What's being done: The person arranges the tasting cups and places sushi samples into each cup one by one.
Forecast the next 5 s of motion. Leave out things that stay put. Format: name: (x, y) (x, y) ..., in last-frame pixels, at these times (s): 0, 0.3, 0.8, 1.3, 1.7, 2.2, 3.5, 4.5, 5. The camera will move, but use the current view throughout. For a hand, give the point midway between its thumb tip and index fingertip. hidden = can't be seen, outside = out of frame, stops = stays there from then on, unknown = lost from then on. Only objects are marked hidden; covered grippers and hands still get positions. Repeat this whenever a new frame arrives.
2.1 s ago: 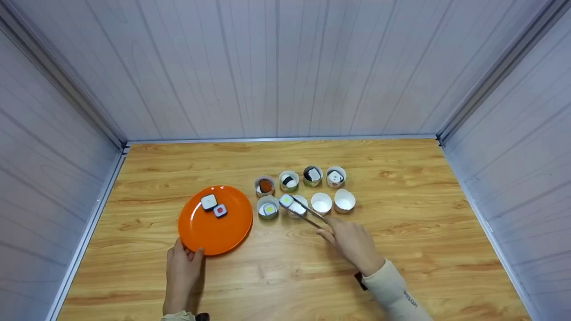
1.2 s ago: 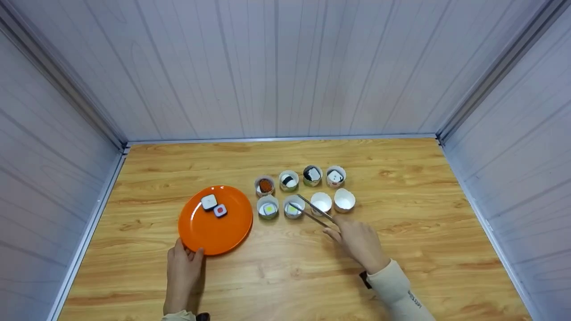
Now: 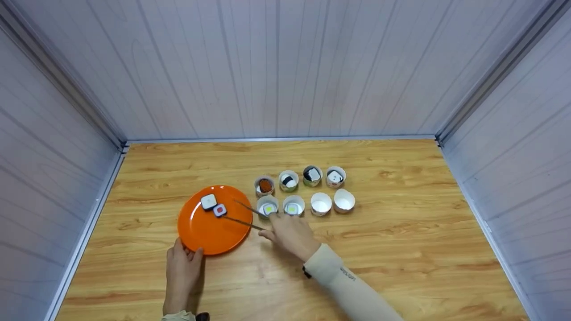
metal tongs: (250, 217) (241, 220) (239, 219) (239, 219) (247, 219) (289, 218) (339, 215) (287, 203) (250, 203)
sushi piece with red center: (219, 210) (219, 210) (219, 210) (220, 210) (226, 208) (265, 204) (320, 201) stops
right hand: (263, 226) (254, 228) (249, 226) (249, 226) (258, 227) (298, 228) (348, 233) (301, 216) (262, 212)

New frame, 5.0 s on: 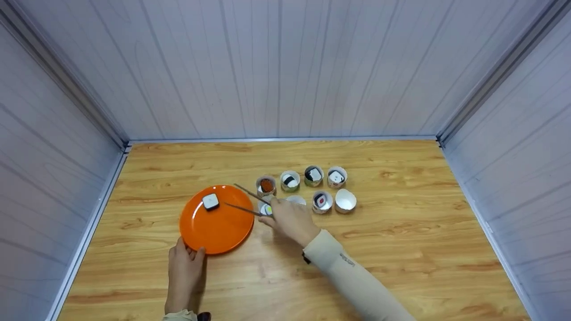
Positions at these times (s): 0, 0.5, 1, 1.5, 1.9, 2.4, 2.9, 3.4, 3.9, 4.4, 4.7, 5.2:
metal tongs: (252, 202) (229, 205) (227, 207) (230, 206) (248, 207) (300, 205) (355, 205) (364, 212) (363, 214) (361, 212) (358, 207) (333, 205)
white-topped square sushi piece: (211, 202) (211, 202) (211, 202) (214, 201) (229, 200) (281, 193) (339, 189) (348, 199) (346, 200) stops
right hand: (264, 212) (241, 212) (237, 214) (243, 213) (263, 216) (313, 217) (366, 221) (372, 229) (371, 231) (371, 229) (368, 226) (343, 223)

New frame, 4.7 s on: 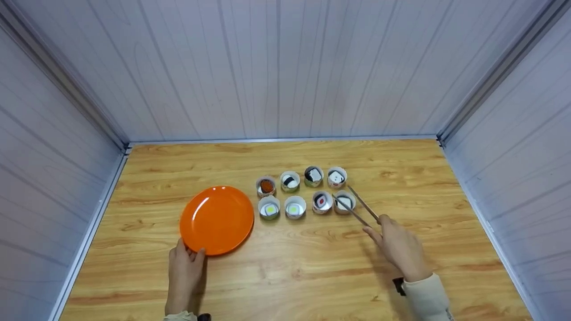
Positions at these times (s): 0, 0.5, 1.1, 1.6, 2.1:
metal tongs: (358, 207) (333, 206) (297, 213) (263, 214) (239, 221)
right hand: (368, 226) (343, 223) (307, 223) (277, 228) (254, 235)

